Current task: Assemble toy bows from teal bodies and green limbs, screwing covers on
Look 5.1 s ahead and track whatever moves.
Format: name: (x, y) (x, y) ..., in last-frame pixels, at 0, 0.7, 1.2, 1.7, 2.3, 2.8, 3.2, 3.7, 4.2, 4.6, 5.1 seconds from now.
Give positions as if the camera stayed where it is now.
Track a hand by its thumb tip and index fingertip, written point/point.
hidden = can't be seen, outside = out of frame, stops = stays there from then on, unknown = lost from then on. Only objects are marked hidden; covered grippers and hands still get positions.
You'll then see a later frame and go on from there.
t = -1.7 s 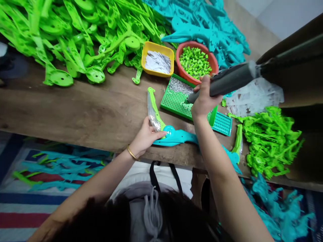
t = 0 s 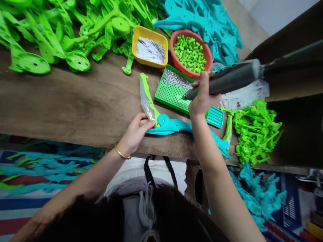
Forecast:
grey electric screwdriver: (226, 80) (246, 90) (202, 133) (189, 128) (246, 100) (248, 107) (246, 103) (245, 92) (229, 87) (229, 88) (230, 125)
teal toy bow with green limbs: (195, 131) (195, 131) (187, 134) (185, 136) (195, 139) (197, 138) (196, 138) (195, 134) (192, 132) (191, 131) (187, 131)
left hand: (157, 121)/(151, 118) (151, 128)/(144, 126) (150, 130)/(141, 126) (150, 130)/(140, 126) (142, 129)/(135, 130) (161, 129)/(164, 135) (168, 131)/(168, 138) (176, 123)/(179, 132) (167, 131)/(171, 120) (166, 131)/(166, 116) (168, 136)/(166, 123)
right hand: (207, 72)/(207, 73) (220, 82)/(218, 82) (169, 129)/(177, 118) (149, 128)/(154, 118) (238, 88)/(236, 93) (229, 96)/(233, 101) (222, 91)/(224, 95) (218, 81)/(219, 86) (210, 79)/(207, 77) (211, 78)/(210, 75) (195, 122)/(199, 105)

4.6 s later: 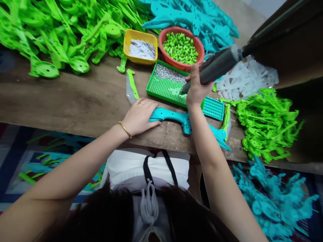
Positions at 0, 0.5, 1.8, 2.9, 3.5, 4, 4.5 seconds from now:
grey electric screwdriver: (215, 69) (202, 94) (208, 96) (190, 96) (248, 69) (288, 91) (288, 91)
teal toy bow with green limbs: (186, 122) (181, 122) (178, 122) (179, 121) (192, 125) (189, 121) (183, 115)
left hand: (160, 123)/(160, 108) (161, 128)/(159, 115) (162, 121)/(163, 122) (162, 126)/(161, 114) (158, 127)/(160, 118) (161, 124)/(160, 114) (167, 116)/(161, 115)
right hand: (196, 62)/(198, 61) (172, 99)/(178, 85) (160, 108)/(168, 87) (155, 106)/(154, 94) (223, 83)/(228, 73) (188, 126)/(187, 117) (176, 116)/(178, 116)

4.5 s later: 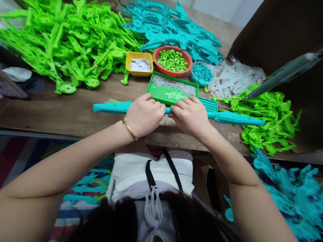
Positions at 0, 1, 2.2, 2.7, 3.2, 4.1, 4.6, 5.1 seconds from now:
grey electric screwdriver: (283, 76) (283, 76) (199, 69) (196, 65) (187, 70) (185, 62) (187, 70) (192, 94)
teal toy bow with green limbs: (177, 111) (176, 120) (174, 122) (173, 121) (173, 120) stops
left hand: (162, 112)/(158, 113) (116, 126)/(115, 118) (176, 135)/(169, 114) (162, 123)/(161, 115) (163, 120)/(161, 114) (174, 130)/(169, 112) (174, 130)/(169, 112) (174, 128)/(170, 112)
right hand: (170, 113)/(173, 113) (166, 126)/(166, 112) (192, 73)/(188, 70) (185, 72)/(183, 68) (181, 93)/(186, 77) (178, 71)/(177, 74) (196, 81)/(198, 76) (184, 111)/(187, 103)

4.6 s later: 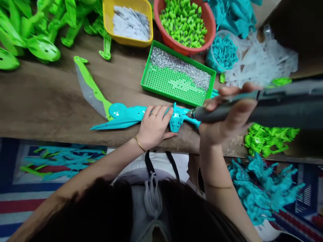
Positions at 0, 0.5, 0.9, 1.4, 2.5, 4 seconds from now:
grey electric screwdriver: (265, 104) (243, 137) hidden (244, 47) (244, 121) (243, 44)
teal toy bow with green limbs: (176, 119) (176, 118) (164, 123) (159, 122) stops
left hand: (176, 133)/(173, 110) (176, 130)/(173, 110) (171, 139)/(165, 110) (174, 125)/(167, 114) stops
right hand: (245, 100)/(246, 84) (203, 135)/(208, 120) (252, 75)/(259, 64) (212, 53)/(205, 57) (203, 116)/(208, 105) (215, 44)/(209, 46)

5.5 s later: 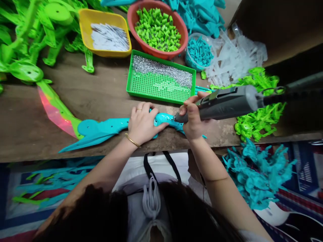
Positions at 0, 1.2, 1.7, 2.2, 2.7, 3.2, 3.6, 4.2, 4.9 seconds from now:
grey electric screwdriver: (221, 106) (201, 59) (238, 98) (209, 101) (210, 62) (215, 58) (250, 99) (241, 89) (212, 61)
teal toy bow with green limbs: (150, 123) (150, 123) (144, 118) (138, 116) (138, 116) (138, 117) (139, 118) (139, 120) (129, 122)
left hand: (167, 123)/(158, 115) (168, 124)/(158, 115) (161, 120)/(156, 106) (170, 124)/(164, 108) (170, 124)/(165, 108) (170, 125)/(164, 108) (184, 132)/(181, 111) (183, 132)/(180, 114) (174, 138)/(174, 119)
right hand: (190, 104)/(193, 92) (179, 53)/(180, 57) (204, 94)/(214, 85) (174, 105)/(177, 100) (190, 58)/(189, 55) (194, 54)/(196, 53) (219, 98)/(223, 90) (210, 91)/(210, 91) (189, 58)/(185, 56)

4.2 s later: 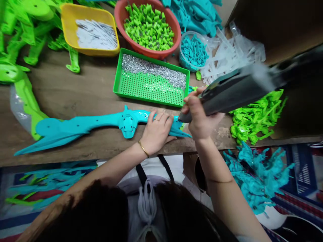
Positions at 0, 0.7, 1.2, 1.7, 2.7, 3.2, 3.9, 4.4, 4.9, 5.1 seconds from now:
grey electric screwdriver: (230, 93) (204, 61) (241, 137) (224, 127) (241, 70) (237, 70) (232, 70) (205, 57) (247, 116) (250, 118)
teal toy bow with green limbs: (128, 123) (116, 124) (118, 124) (118, 124) (117, 124) (119, 124) (114, 124) stops
left hand: (176, 135)/(173, 116) (166, 141)/(166, 121) (171, 140)/(168, 118) (172, 137)/(167, 119) (168, 135)/(171, 147) (167, 135)/(169, 145) (164, 134)/(164, 140) (186, 142)/(184, 150) (184, 139)/(185, 148) (196, 152)/(192, 157)
right hand: (196, 95)/(198, 94) (178, 58)/(176, 55) (201, 132)/(208, 120) (184, 127)/(184, 118) (214, 66)/(213, 61) unknown

